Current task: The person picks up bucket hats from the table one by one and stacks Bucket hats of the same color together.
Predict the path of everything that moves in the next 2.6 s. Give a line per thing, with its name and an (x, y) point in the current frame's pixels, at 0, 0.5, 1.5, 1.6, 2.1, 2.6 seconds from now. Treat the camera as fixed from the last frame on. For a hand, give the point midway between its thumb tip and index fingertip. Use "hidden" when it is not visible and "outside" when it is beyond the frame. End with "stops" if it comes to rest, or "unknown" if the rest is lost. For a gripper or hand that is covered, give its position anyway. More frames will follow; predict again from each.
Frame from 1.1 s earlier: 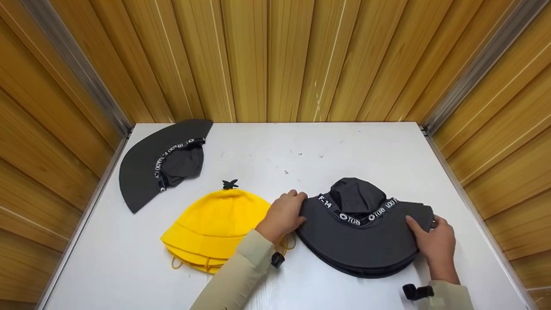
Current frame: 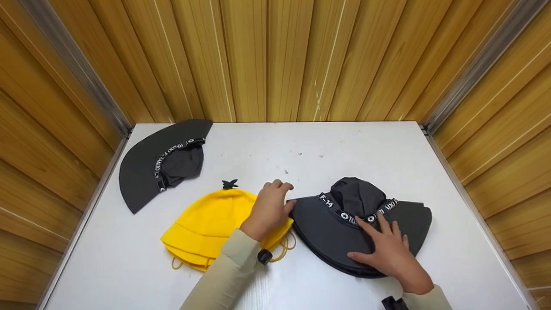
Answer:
left hand: (298, 197) (219, 169) (135, 193) (133, 193) (147, 186) unknown

